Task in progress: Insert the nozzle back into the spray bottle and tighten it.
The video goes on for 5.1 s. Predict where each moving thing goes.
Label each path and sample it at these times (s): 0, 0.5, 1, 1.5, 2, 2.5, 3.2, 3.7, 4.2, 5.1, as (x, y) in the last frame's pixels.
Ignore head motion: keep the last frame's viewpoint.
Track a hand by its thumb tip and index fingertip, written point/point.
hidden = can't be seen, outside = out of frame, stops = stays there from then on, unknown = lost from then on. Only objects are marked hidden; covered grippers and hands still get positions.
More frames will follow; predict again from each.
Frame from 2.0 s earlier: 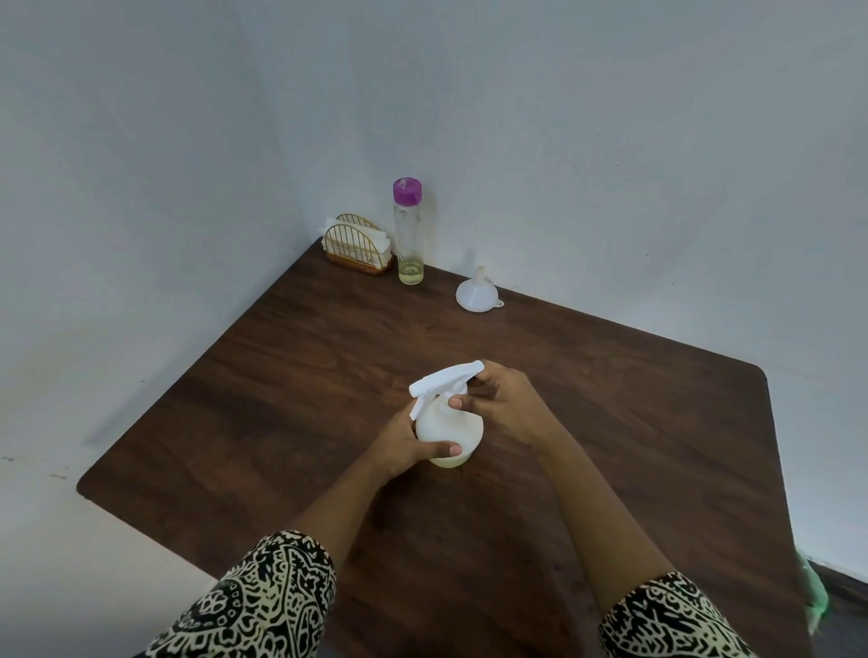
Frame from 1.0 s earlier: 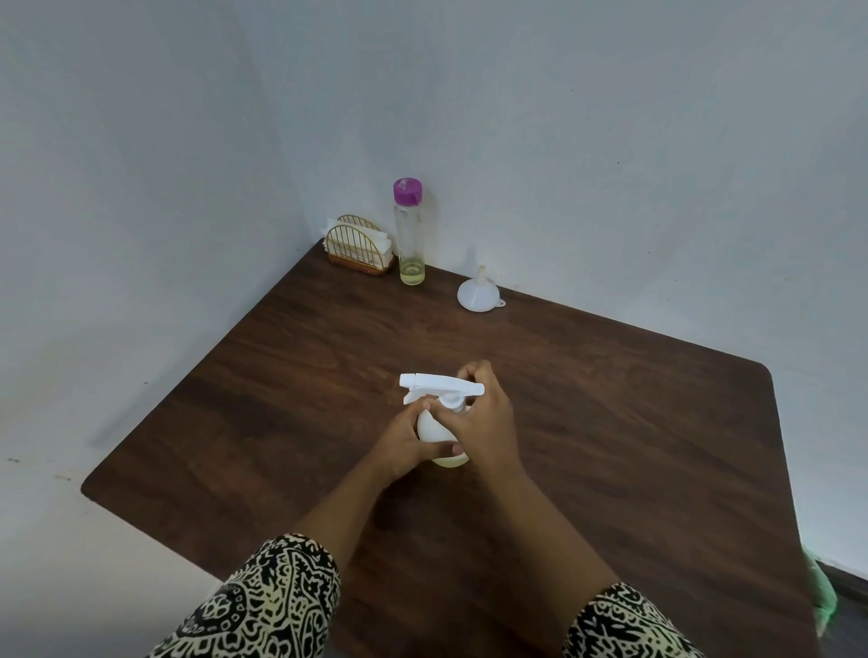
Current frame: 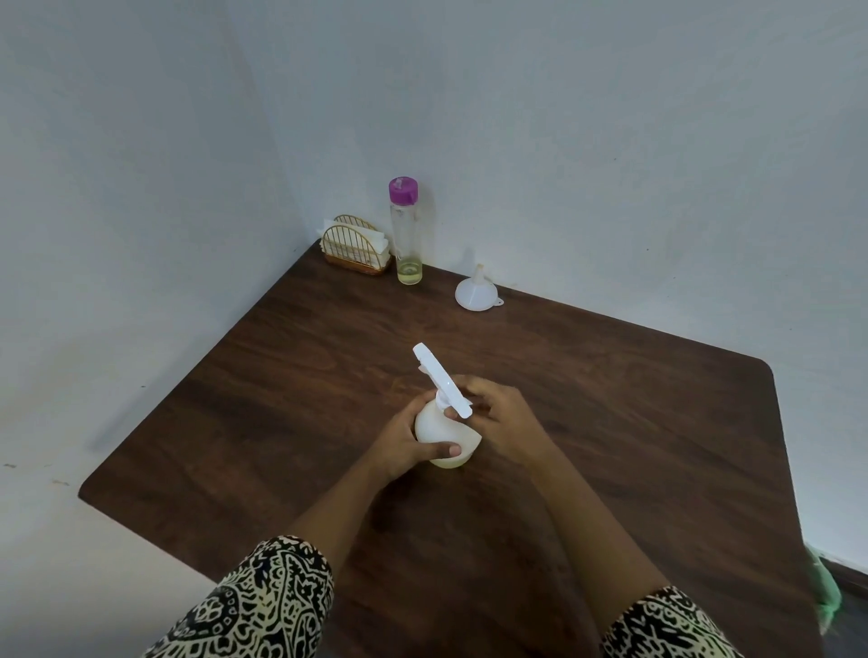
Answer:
right hand: (445, 406)/(437, 381) (438, 407)/(441, 385) (444, 407)/(440, 393) (422, 412)/(457, 384) (449, 407)/(437, 382) (434, 410)/(456, 392) (432, 419)/(452, 384) (444, 410)/(444, 398) (431, 409)/(461, 394) (446, 409)/(440, 381)

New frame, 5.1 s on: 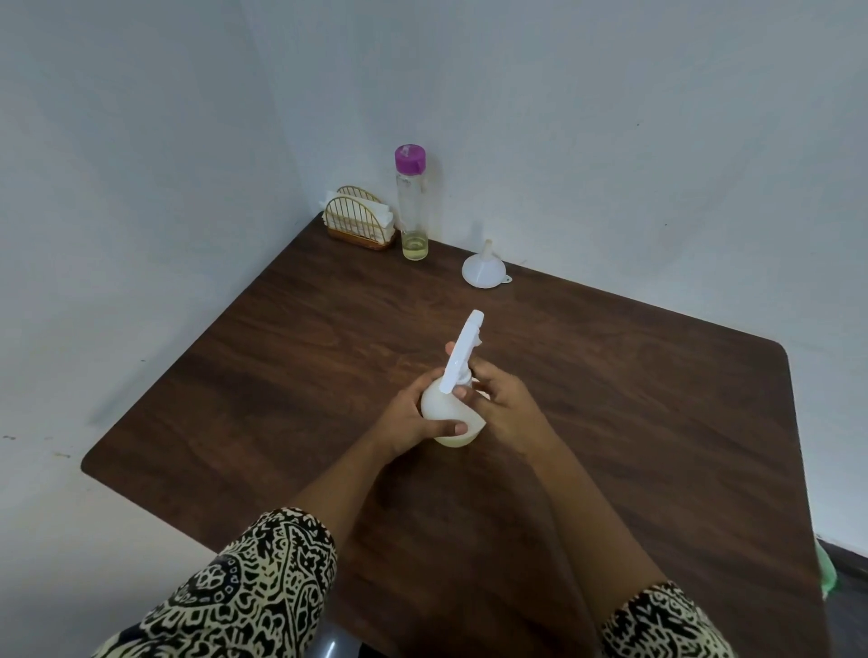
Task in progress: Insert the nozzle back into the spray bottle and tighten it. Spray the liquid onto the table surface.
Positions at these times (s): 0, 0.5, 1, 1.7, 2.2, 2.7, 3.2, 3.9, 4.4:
translucent spray bottle: (453, 412) (454, 408) (450, 404) (461, 402) (467, 411) (490, 510) (487, 611) (520, 640) (514, 526)
white trigger spray nozzle: (462, 353) (471, 353) (476, 351) (479, 339) (483, 345) (489, 410) (462, 474) (488, 506) (538, 445)
left hand: (469, 429)/(457, 377) (474, 424)/(453, 378) (475, 410)/(446, 371) (473, 432)/(465, 370) (498, 410)/(459, 367) (369, 441)/(331, 406) (358, 449)/(315, 412) (359, 450)/(317, 412) (429, 472)/(409, 398)
right hand: (453, 387)/(448, 358) (439, 387)/(450, 359) (453, 368)/(467, 387) (460, 365)/(471, 374) (444, 364)/(484, 321) (472, 444)/(460, 404) (445, 488)/(453, 498) (469, 508)/(471, 503) (506, 448)/(506, 428)

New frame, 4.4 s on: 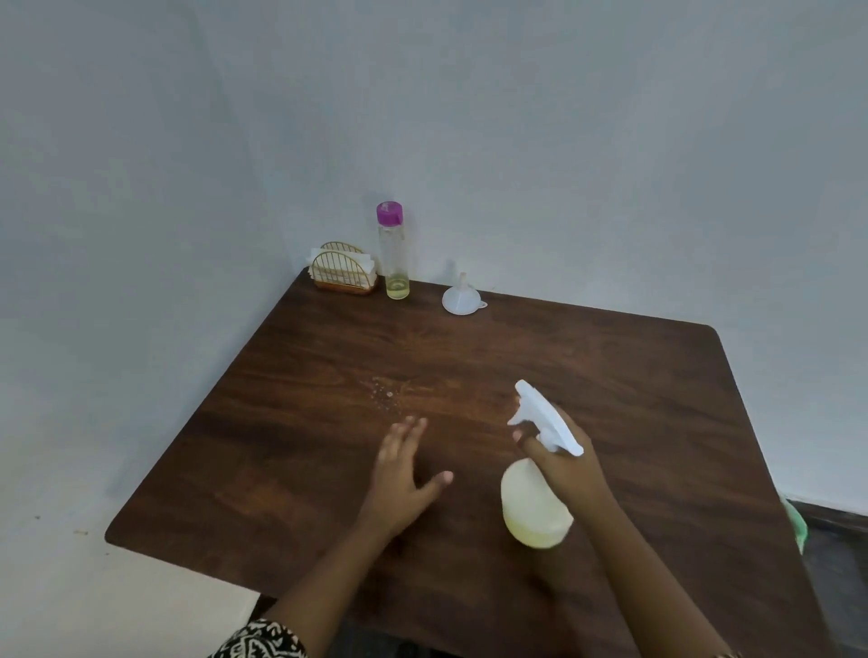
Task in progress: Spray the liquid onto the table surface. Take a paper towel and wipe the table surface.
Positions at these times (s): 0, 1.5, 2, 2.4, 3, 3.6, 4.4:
translucent spray bottle: (536, 502) (533, 297) stops
white trigger spray nozzle: (547, 418) (544, 245) stops
folded white paper towel: hidden hidden hidden hidden (342, 250) (324, 225) (466, 412)
left hand: (453, 474)/(422, 414) (547, 315)/(514, 281) (413, 262)/(406, 247) (329, 261)/(331, 228) (329, 256)/(335, 238) (325, 226)/(328, 223) (459, 415)/(465, 418)
right hand: (518, 433)/(517, 414) (538, 282)/(547, 269) (480, 257)/(483, 265) (360, 254)/(356, 247) (361, 256)/(361, 248) (327, 215)/(320, 204) (479, 357)/(475, 357)

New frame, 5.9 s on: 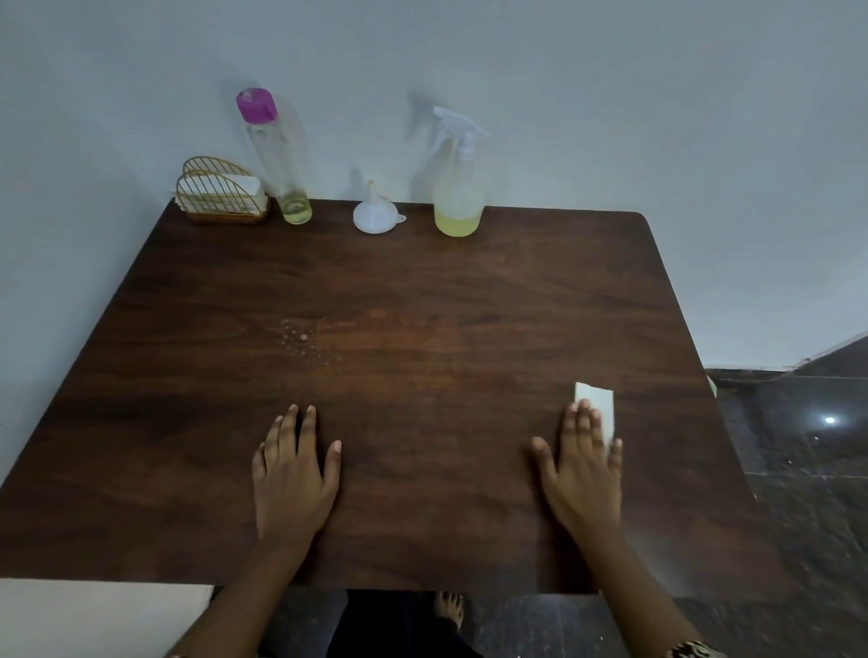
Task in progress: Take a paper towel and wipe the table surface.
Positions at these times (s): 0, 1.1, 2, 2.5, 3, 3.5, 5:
folded white paper towel: (594, 412) (526, 460) (477, 341) (416, 311) (352, 320) (392, 352) (323, 319)
left hand: (334, 444)/(308, 420) (333, 443)/(309, 420) (316, 420)/(288, 402) (290, 406)/(260, 378) (184, 398)/(153, 376) (184, 400)/(154, 382) (136, 355)/(128, 336)
right hand: (539, 437)/(578, 404) (481, 500)/(502, 463) (430, 360)/(469, 329) (377, 334)/(408, 301) (316, 347)/(348, 311) (343, 382)/(388, 354) (270, 343)/(322, 317)

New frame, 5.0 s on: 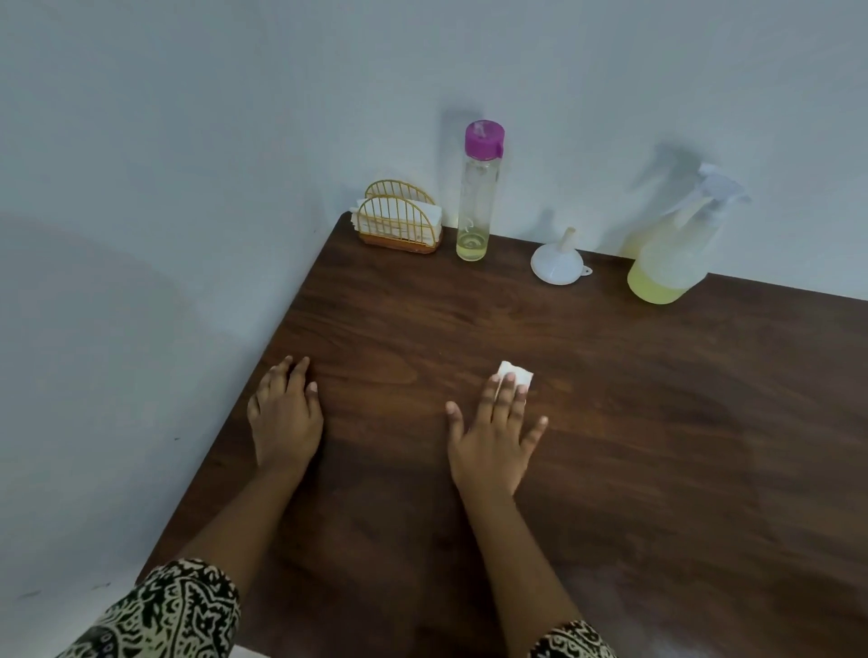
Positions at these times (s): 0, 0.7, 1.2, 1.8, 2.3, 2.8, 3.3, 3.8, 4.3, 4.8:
folded white paper towel: (510, 385) (433, 325) (485, 302) (511, 315) (485, 365) (417, 395) (414, 441) (358, 383) (419, 299) (486, 313)
left hand: (309, 386)/(301, 362) (296, 388)/(291, 363) (296, 389)/(292, 364) (294, 386)/(291, 364) (280, 431)/(275, 397) (259, 463)/(251, 423) (252, 459)/(243, 423) (293, 439)/(285, 411) (361, 367)/(353, 340) (363, 369)/(355, 342)
right hand: (453, 405)/(503, 379) (384, 338)/(426, 312) (439, 306)/(483, 289) (464, 318)/(512, 302) (439, 380)/(484, 352) (372, 432)/(409, 396) (371, 492)/(408, 449) (320, 421)/(343, 372) (376, 315)/(409, 287) (448, 328)/(479, 300)

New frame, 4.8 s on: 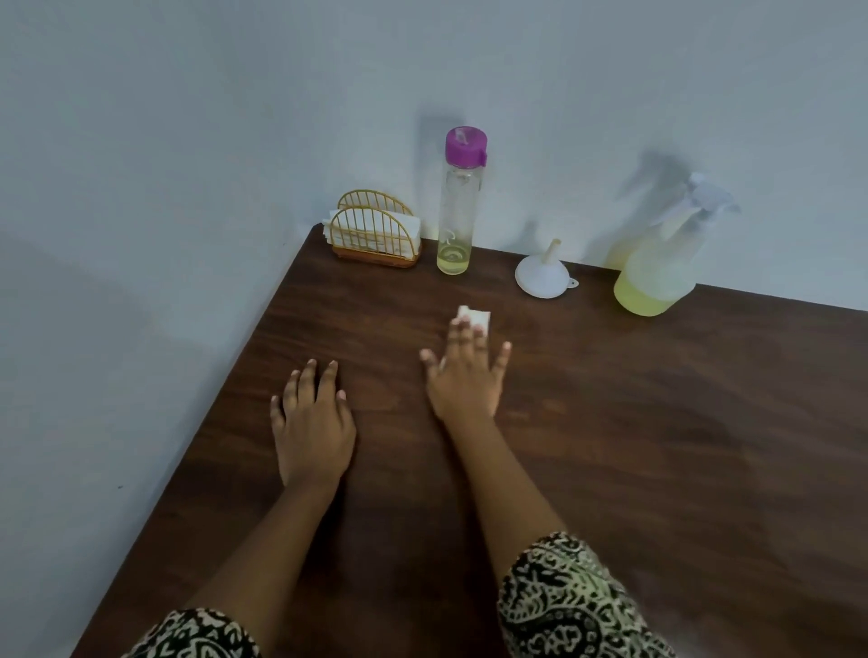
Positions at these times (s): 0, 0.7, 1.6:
folded white paper towel: (471, 330) (599, 453) (861, 621)
left hand: (339, 395)/(329, 365) (423, 469)/(411, 432) (847, 597)/(836, 585)
right hand: (430, 347)/(462, 316) (561, 491)/(578, 440) (861, 608)/(855, 573)

